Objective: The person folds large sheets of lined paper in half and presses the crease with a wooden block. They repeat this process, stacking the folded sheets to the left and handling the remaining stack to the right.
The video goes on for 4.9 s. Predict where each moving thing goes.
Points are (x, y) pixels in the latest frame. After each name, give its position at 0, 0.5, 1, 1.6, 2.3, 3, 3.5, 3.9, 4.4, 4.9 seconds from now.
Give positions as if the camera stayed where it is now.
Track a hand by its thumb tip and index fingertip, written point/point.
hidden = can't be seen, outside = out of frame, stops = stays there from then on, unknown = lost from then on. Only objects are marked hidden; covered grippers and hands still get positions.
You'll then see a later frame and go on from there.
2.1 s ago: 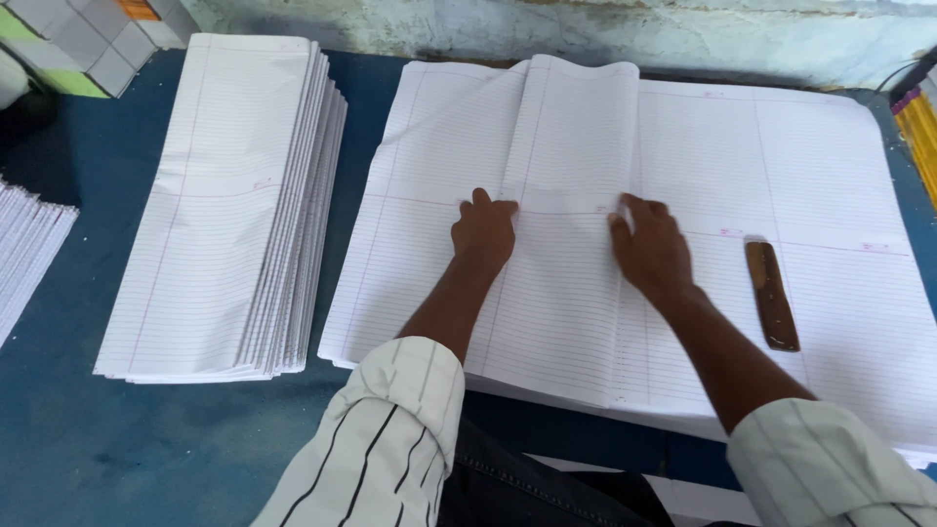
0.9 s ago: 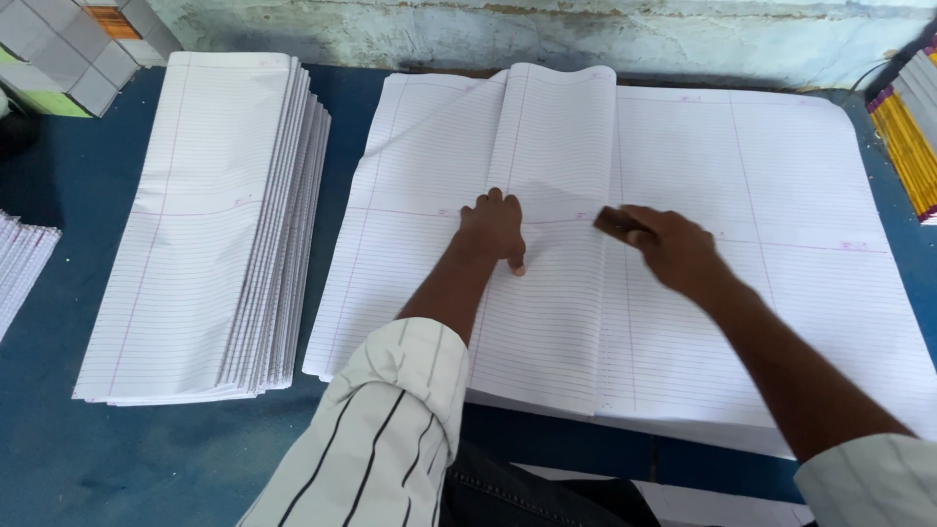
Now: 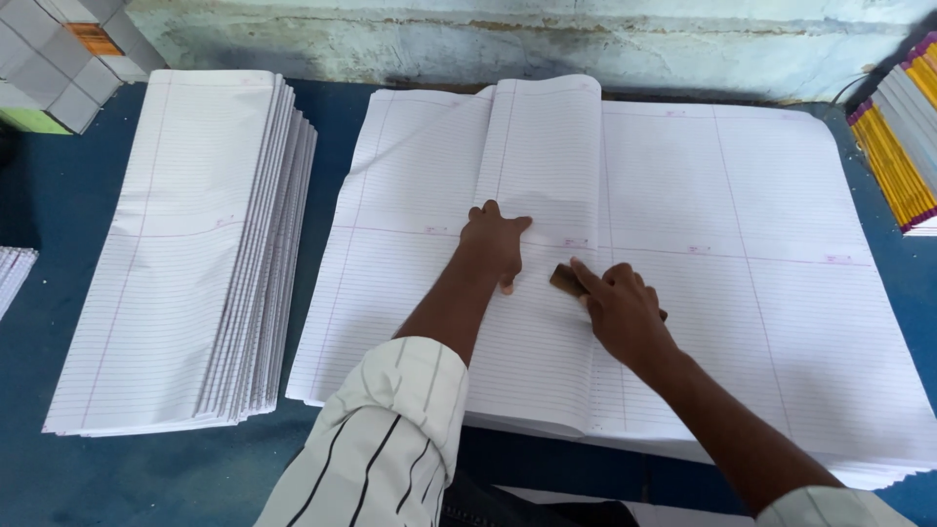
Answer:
brown wooden block: (606, 296) (607, 211) (610, 155) (616, 122) (619, 129) (619, 190) (611, 243) (606, 307) (613, 374) (621, 409)
left hand: (504, 292)/(524, 221) (501, 295)/(521, 221) (501, 295)/(521, 219) (499, 297)/(522, 222) (497, 298)/(521, 222) (500, 312)/(529, 230) (500, 311)/(509, 247) (502, 283)/(497, 269) (500, 284)/(494, 275) (494, 293)/(490, 285)
right hand: (583, 302)/(576, 266) (587, 215)/(585, 187) (593, 160)/(590, 136) (603, 127)/(608, 99) (605, 136)/(610, 109) (597, 195)/(595, 168) (590, 247)/(582, 216) (584, 303)/(569, 272) (589, 370)/(570, 334) (597, 405)/(571, 369)

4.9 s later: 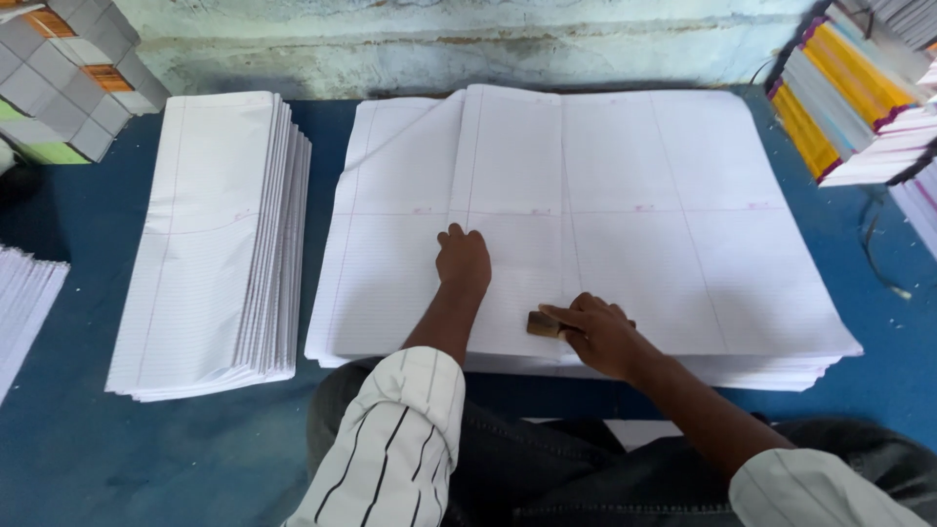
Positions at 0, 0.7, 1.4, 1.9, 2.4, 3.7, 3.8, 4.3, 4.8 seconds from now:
brown wooden block: (580, 325) (590, 368) (722, 262) (878, 305) (865, 356) (859, 363) stops
folded bundle of lined paper: (508, 218) (513, 219) (507, 220) (505, 215) (510, 220) (510, 215) (507, 217) (515, 216) (523, 206)
left hand: (474, 261)/(470, 255) (476, 261)/(471, 257) (521, 330)/(498, 276) (523, 320)/(521, 282) (519, 313)/(540, 277) (453, 286)/(425, 270) (455, 288)/(432, 278) (473, 292)/(450, 282) (485, 264)/(467, 277)
right hand: (566, 335)/(542, 309) (580, 370)/(545, 350) (692, 246)/(685, 219) (865, 290)/(869, 266) (855, 349)/(858, 331) (594, 252)/(604, 226) (581, 262)/(594, 239) (553, 258)/(561, 270) (564, 251)/(569, 245)

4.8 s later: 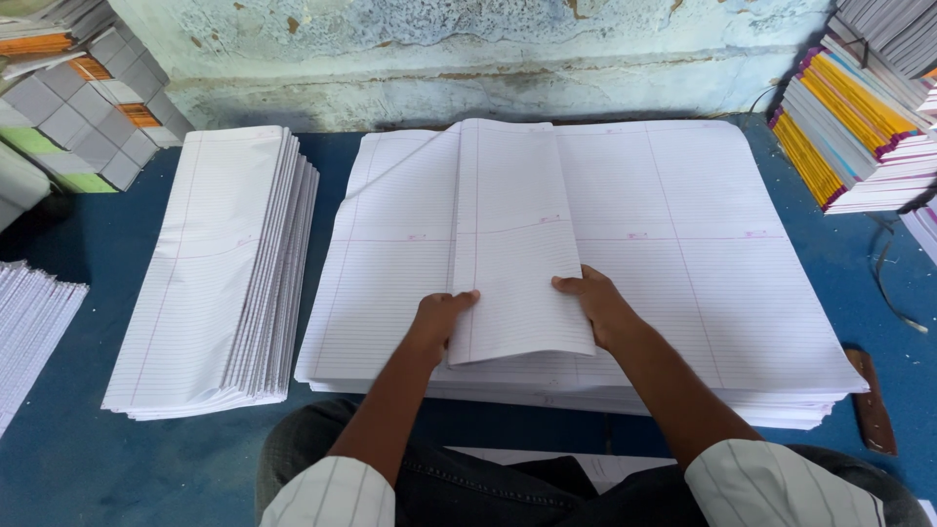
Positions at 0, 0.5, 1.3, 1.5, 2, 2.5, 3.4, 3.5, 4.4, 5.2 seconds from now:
folded bundle of lined paper: (515, 237) (517, 245) (445, 221) (383, 207) (234, 226) (189, 259) (212, 255) stops
left hand: (476, 293)/(462, 306) (487, 296)/(475, 295) (403, 277)/(394, 255) (338, 264)/(332, 242) (180, 286)/(167, 266) (130, 318)/(121, 297) (156, 331)/(139, 299) (158, 321)/(137, 290) (400, 275)/(396, 257) (552, 324)/(564, 306)
right hand: (555, 282)/(563, 275) (551, 292)/(565, 277) (465, 271)/(484, 238) (400, 255)/(423, 225) (248, 271)/(274, 239) (182, 313)/(217, 273) (195, 322)/(244, 269) (201, 303)/(247, 262) (450, 270)/(463, 258) (747, 298)/(761, 282)

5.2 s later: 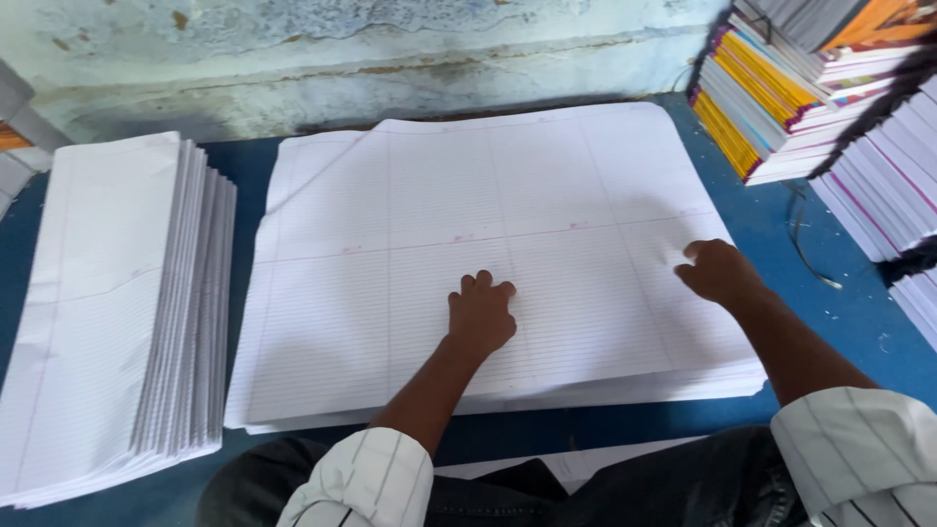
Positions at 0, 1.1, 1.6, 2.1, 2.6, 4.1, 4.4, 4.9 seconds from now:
bundle of large lined sheets: (498, 246) (504, 247) (510, 245) (510, 245) (515, 246) (525, 238) stops
left hand: (498, 319)/(508, 298) (573, 325)/(577, 305) (594, 330)/(591, 314) (608, 334)/(605, 317) (678, 338)/(670, 311) (667, 204)/(664, 216) (706, 203)/(666, 213) (715, 210)/(667, 212)
right hand: (678, 271)/(689, 254) (745, 297)/(758, 294) (758, 303)/(762, 295) (755, 316)/(764, 297) (780, 327)/(778, 349) (761, 365)/(757, 366) stops

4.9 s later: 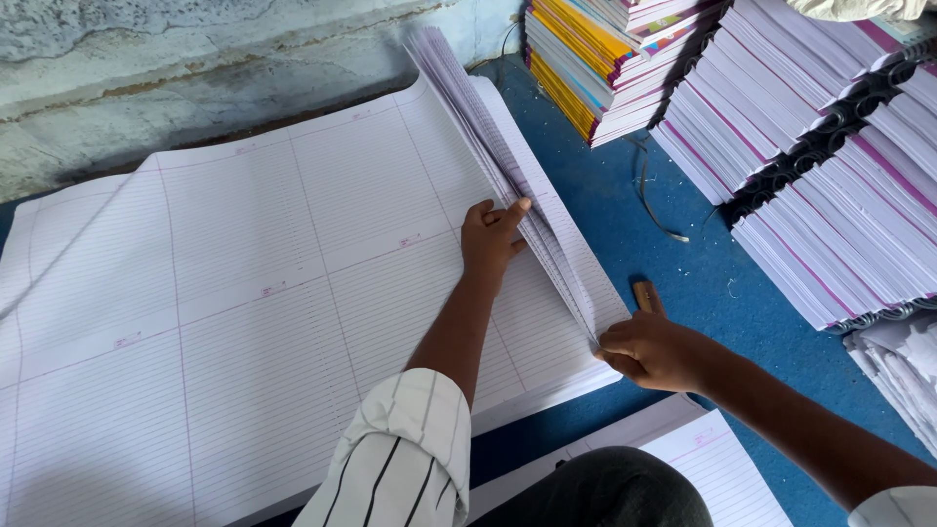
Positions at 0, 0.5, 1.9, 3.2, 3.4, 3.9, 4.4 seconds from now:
left hand: (530, 202)/(495, 206) (523, 208)/(506, 206) (527, 213)/(514, 206) (519, 217)/(522, 224) (514, 219)/(518, 231) (513, 210)/(499, 198) (528, 212)/(501, 195)
right hand: (604, 364)/(603, 363) (604, 363)/(607, 365) (605, 363)/(605, 364) (603, 365)/(604, 365) (598, 363)/(600, 363) (562, 221)/(565, 240) (574, 215)/(570, 239)

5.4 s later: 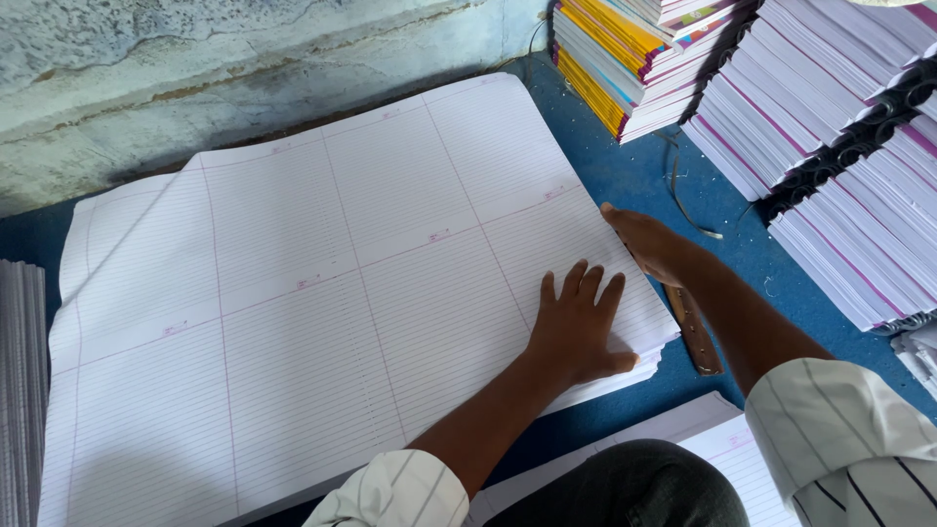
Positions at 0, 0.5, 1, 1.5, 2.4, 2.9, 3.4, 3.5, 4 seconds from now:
bundle of large lined sheets: (360, 272) (360, 272) (364, 269) (363, 268) (342, 276) (299, 299) (330, 286) (322, 290) (269, 306)
left hand: (630, 364)/(620, 276) (630, 365)/(620, 282) (623, 326)/(604, 283) (586, 316)/(578, 289) (491, 191)/(489, 215) (398, 237)/(398, 248) (291, 297)/(285, 305) (274, 308)/(268, 319) (196, 342)/(176, 349)
right hand: (607, 209)/(599, 230) (608, 209)/(598, 231) (611, 231)/(611, 228) (610, 235)/(615, 235) (502, 221)/(524, 223) (392, 270)/(420, 276) (396, 273)/(411, 237) (392, 274)/(412, 230) (345, 292)/(381, 236)

